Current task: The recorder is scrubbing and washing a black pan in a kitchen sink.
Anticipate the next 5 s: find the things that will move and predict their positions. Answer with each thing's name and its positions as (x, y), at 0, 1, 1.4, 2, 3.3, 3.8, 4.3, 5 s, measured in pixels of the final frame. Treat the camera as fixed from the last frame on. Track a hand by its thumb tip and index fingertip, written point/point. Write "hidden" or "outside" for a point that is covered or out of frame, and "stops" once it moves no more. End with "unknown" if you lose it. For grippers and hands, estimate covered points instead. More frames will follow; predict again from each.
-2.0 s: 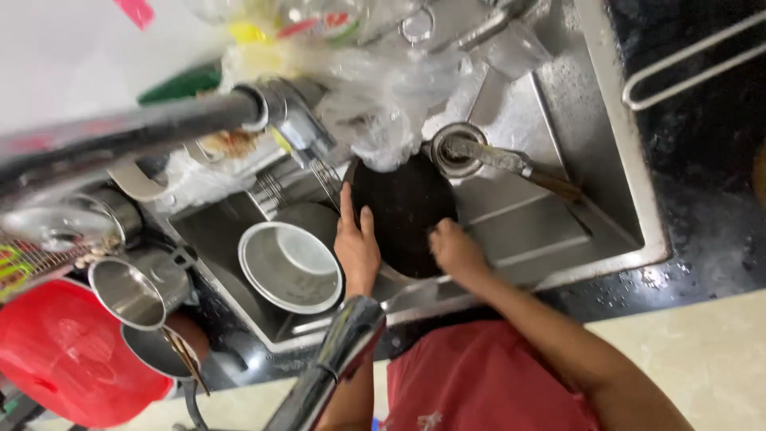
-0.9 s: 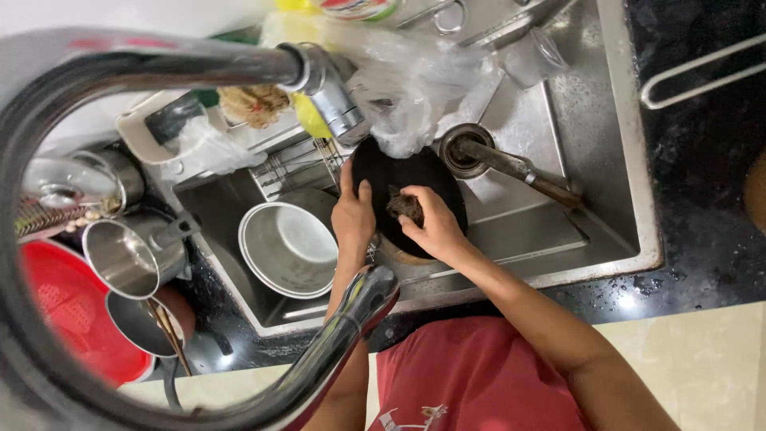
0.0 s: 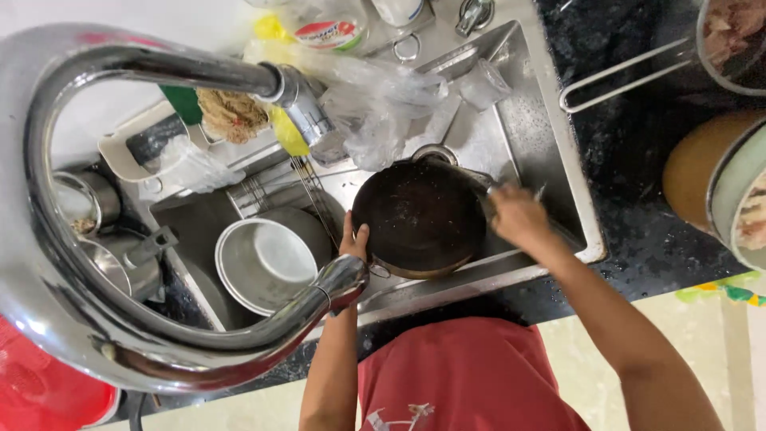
black pan: (419, 219) (427, 219) (428, 225) (425, 235) stops
brown scouring pad: (493, 206) (503, 257) (453, 268) (444, 277) (476, 258) (470, 243) (399, 215) (395, 213)
knife with wooden handle: (479, 180) (449, 197) (401, 220) hidden hidden (384, 280) (392, 244) (389, 232)
left hand: (364, 225)/(350, 212) (372, 258)/(377, 257) (340, 233)/(345, 238) (331, 188)/(324, 174) (397, 217)/(406, 213) (377, 254)/(388, 251) (387, 269)/(394, 268) (400, 254)/(383, 230)
right hand: (496, 219)/(495, 196) (472, 247)/(496, 242) (423, 261)/(449, 254) (414, 271)/(440, 266) (457, 256)/(462, 239) (460, 244)/(470, 214) (403, 217)/(396, 202) (401, 221)/(402, 204)

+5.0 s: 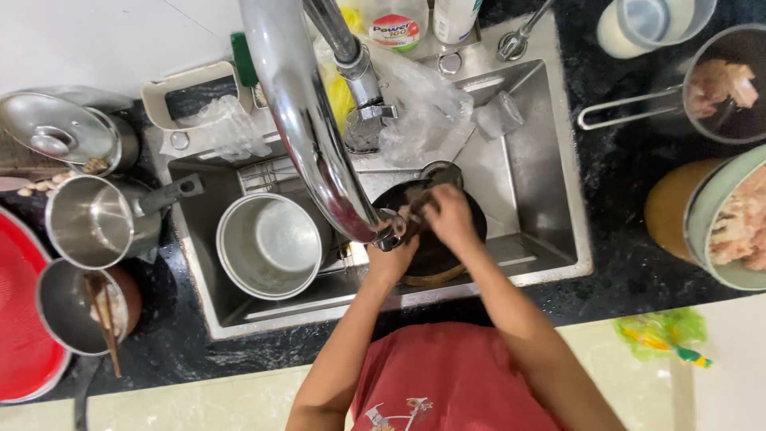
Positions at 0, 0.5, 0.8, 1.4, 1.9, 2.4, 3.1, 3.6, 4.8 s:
black pan: (431, 232) (431, 232) (431, 232) (431, 232) (431, 232) (431, 232) (427, 238) (435, 251) (380, 248)
brown scouring pad: (419, 199) (424, 212) (476, 180) (457, 206) (441, 211) (427, 217) (421, 218) (418, 218) hidden
knife with wooden handle: (409, 215) (420, 195) (420, 208) (330, 232) (273, 252) (278, 256) stops
left hand: (417, 237)/(409, 208) (414, 227)/(404, 188) (394, 241)/(394, 221) (297, 249)/(286, 232) (237, 262)/(217, 253) (382, 88)/(374, 70) (378, 241)/(373, 238) (373, 261)/(360, 252) (365, 253)/(349, 249)
right hand: (423, 208)/(427, 192) (420, 221)/(422, 203) (474, 176)/(483, 165) (455, 203)/(466, 188) (422, 228)/(423, 218) (423, 225)/(428, 204) (420, 255)/(406, 233) (421, 221)/(414, 214) (432, 204)/(432, 209)

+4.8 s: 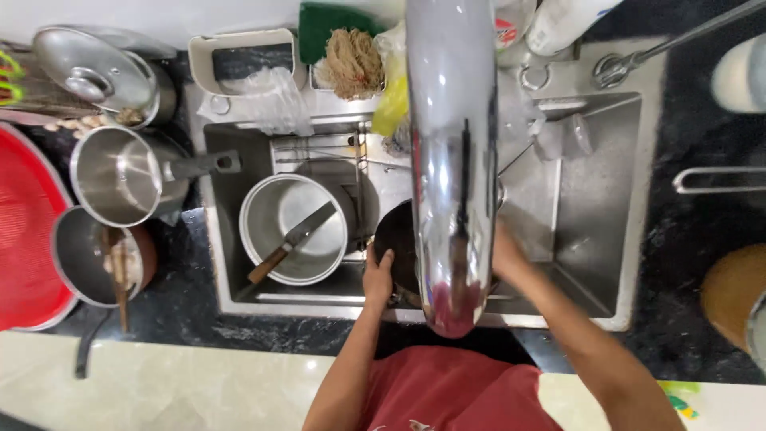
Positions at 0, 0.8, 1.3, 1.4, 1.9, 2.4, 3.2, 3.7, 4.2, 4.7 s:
black pan: (405, 249) (444, 245) (454, 242) (451, 239) (449, 239) (446, 238) (450, 236) stops
brown scouring pad: hidden (452, 234) (443, 231) (441, 235) (454, 243) (441, 224) (443, 257) (444, 232) (445, 209) (434, 206)
left hand: (389, 252)/(370, 241) (404, 244)/(377, 232) (411, 245)/(385, 228) (407, 242)/(383, 226) (411, 241)/(382, 225) (408, 241)/(381, 225) (411, 240)/(383, 224) stops
right hand: (472, 217)/(470, 220) (459, 258)/(449, 217) (438, 245)/(430, 217) (441, 248)/(430, 223) (455, 252)/(456, 240) (439, 225)/(445, 219) (443, 260)/(454, 252) (459, 263)/(465, 250) (439, 207)/(450, 206) (433, 231)/(447, 228)

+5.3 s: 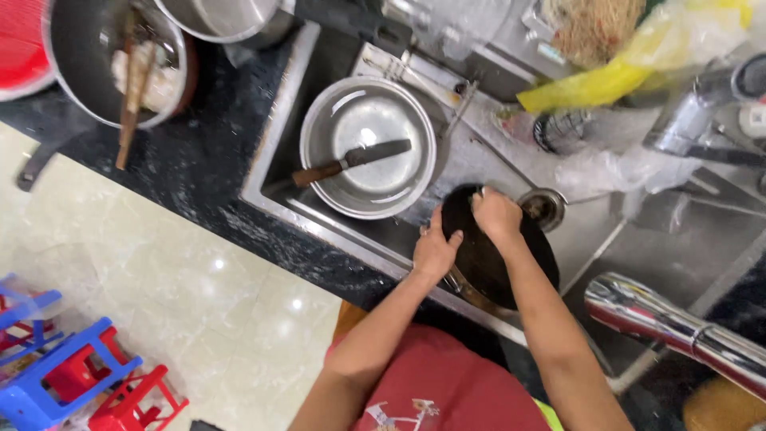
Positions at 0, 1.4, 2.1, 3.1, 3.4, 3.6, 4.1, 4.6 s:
left hand: (460, 233)/(434, 202) (459, 231)/(431, 200) (456, 218)/(435, 197) (453, 220)/(428, 198) stops
right hand: (476, 200)/(486, 204) (503, 215)/(513, 220) (536, 229)/(542, 234) (519, 232)/(526, 238) (511, 234)/(519, 238) (470, 233)/(481, 240) (514, 224)/(524, 231) (472, 224)/(484, 227)

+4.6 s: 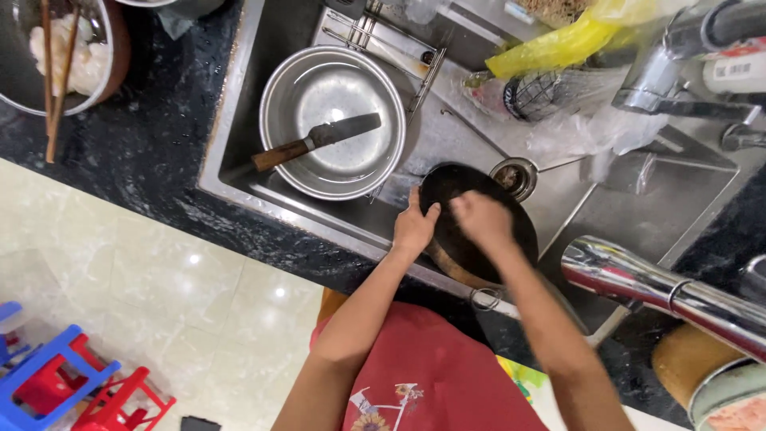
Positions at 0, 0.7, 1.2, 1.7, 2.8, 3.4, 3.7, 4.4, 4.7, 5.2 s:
brown scouring pad: hidden hidden (445, 190) hidden hidden hidden hidden hidden (461, 229) (453, 219)
right hand: (451, 205)/(464, 207) (469, 185)/(479, 188) (450, 185)/(463, 189) (483, 168)/(488, 172) (476, 167)/(482, 166) (496, 197)/(504, 197) (485, 221)/(495, 222) (466, 229)/(478, 229) (468, 230)/(479, 227) (448, 225)/(461, 225)

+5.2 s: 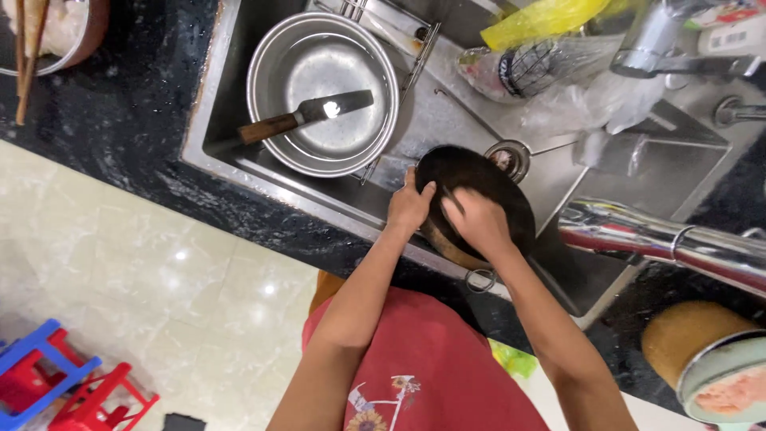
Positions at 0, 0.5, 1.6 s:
brown scouring pad: (450, 198) hidden (479, 233)
right hand: (445, 203)/(458, 204) (452, 229)/(463, 228) (486, 229)/(495, 230)

